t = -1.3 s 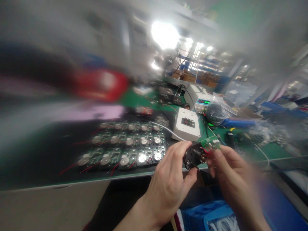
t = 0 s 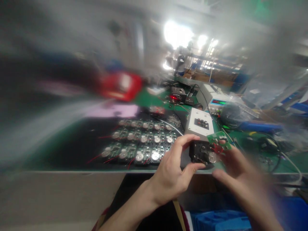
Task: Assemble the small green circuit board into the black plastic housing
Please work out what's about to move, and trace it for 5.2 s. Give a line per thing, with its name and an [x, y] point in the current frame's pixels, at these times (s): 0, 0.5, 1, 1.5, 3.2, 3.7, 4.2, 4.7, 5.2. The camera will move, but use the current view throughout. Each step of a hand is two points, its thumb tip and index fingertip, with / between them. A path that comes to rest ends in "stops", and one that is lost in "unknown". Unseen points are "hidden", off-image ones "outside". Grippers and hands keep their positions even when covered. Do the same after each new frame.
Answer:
small green circuit board: [220, 141] [167, 136] [110, 131] [206, 178] [184, 177] [189, 185] [194, 191] [192, 192] [194, 195]
black plastic housing with motor: [202, 153] [113, 109] [120, 193] [190, 191] [192, 210] [198, 222] [202, 230] outside outside
red-handled wire cutters: [221, 151] [221, 151] [221, 151] [221, 151] [222, 152] [227, 163] [237, 182] [215, 202] [213, 201]
left hand: [202, 166]/[197, 138] [101, 126]/[93, 103] [105, 164]/[123, 141] [186, 197]/[184, 166] [188, 179]/[198, 183] [197, 187]/[206, 198] [201, 194]/[209, 206] [202, 196]/[209, 208] [203, 198]/[212, 209]
right hand: [212, 168]/[218, 143] [209, 165]/[213, 150] [184, 211]/[183, 200] [205, 220]/[204, 182] [223, 159]/[229, 161] unknown

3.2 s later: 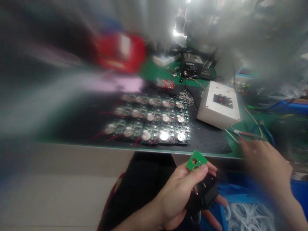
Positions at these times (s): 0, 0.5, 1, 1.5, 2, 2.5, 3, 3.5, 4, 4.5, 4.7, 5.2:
small green circuit board: [197, 162] [204, 171] [210, 178] [208, 180] [209, 182] [209, 183] [209, 183] [210, 185] [211, 185] [210, 185] [211, 185] [210, 189]
black plastic housing with motor: [203, 192] [209, 206] [214, 216] [213, 217] [215, 219] [214, 220] [213, 219] [215, 222] [215, 222] [215, 222] [215, 222] [214, 224]
red-handled wire cutters: [242, 136] [252, 149] [271, 176] [234, 191] [234, 192] [232, 193] [236, 193] [232, 193] [233, 194] [233, 194] [240, 196] [232, 195]
left hand: [204, 164]/[215, 171] [215, 176]/[224, 187] [222, 186]/[229, 196] [223, 188]/[228, 198] [224, 191]/[232, 200] [224, 193]/[232, 202] [223, 192]/[231, 202] [224, 194]/[232, 204] [224, 193]/[232, 205] [224, 194]/[230, 206] [224, 195]/[230, 205] [227, 198]/[236, 210]

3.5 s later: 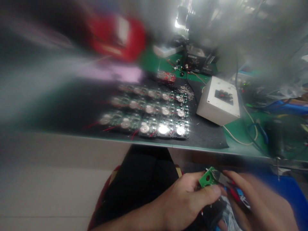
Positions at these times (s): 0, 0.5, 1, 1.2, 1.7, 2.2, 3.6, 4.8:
small green circuit board: [208, 178] [208, 179] [208, 178] [209, 179] [208, 182] [207, 177] [220, 169] [218, 165]
black plastic housing with motor: [211, 212] [212, 213] [211, 212] [211, 213] [211, 215] [211, 210] [206, 173] [206, 176]
red-handled wire cutters: [230, 186] [230, 187] [229, 187] [236, 189] [229, 188] [226, 185] [223, 135] [223, 135]
left hand: [222, 187]/[228, 196] [222, 186]/[228, 197] [221, 186]/[226, 198] [222, 188]/[226, 197] [225, 190]/[232, 202] [220, 187]/[228, 196] [220, 197]/[207, 149] [219, 200]/[214, 176]
right hand: [232, 195]/[227, 177] [233, 197]/[228, 176] [232, 200]/[226, 179] [236, 197]/[232, 179] [233, 197]/[229, 179] [230, 197]/[224, 178] [233, 185]/[232, 172] [227, 184]/[226, 170]

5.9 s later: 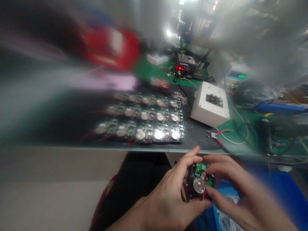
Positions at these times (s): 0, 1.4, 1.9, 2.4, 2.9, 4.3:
small green circuit board: [204, 172] [188, 172] [178, 168] [180, 168] [178, 167] [177, 167]
black plastic housing with motor: [198, 182] [183, 177] [177, 173] [179, 172] [177, 170] [176, 171]
left hand: [212, 213]/[202, 160] [190, 181]/[187, 159] [179, 169]/[181, 159] [180, 167]/[180, 158] [178, 165]/[177, 157] [175, 165]/[176, 155]
right hand: [212, 186]/[208, 175] [200, 184]/[194, 176] [190, 175]/[185, 169] [196, 175]/[193, 169] [196, 134]/[199, 131] [190, 128]/[190, 125]

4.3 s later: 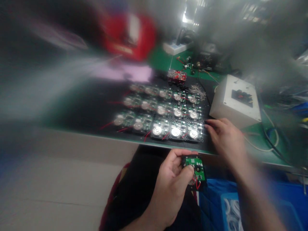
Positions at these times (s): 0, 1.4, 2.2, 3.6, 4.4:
left hand: [193, 166]/[194, 155] [198, 168]/[197, 158] [190, 163]/[187, 153] [191, 166]/[191, 157] [190, 159]/[186, 151]
right hand: [208, 126]/[208, 123] [211, 180]/[204, 172] [204, 123]/[201, 121] [207, 177]/[201, 171] [204, 131]/[200, 129]

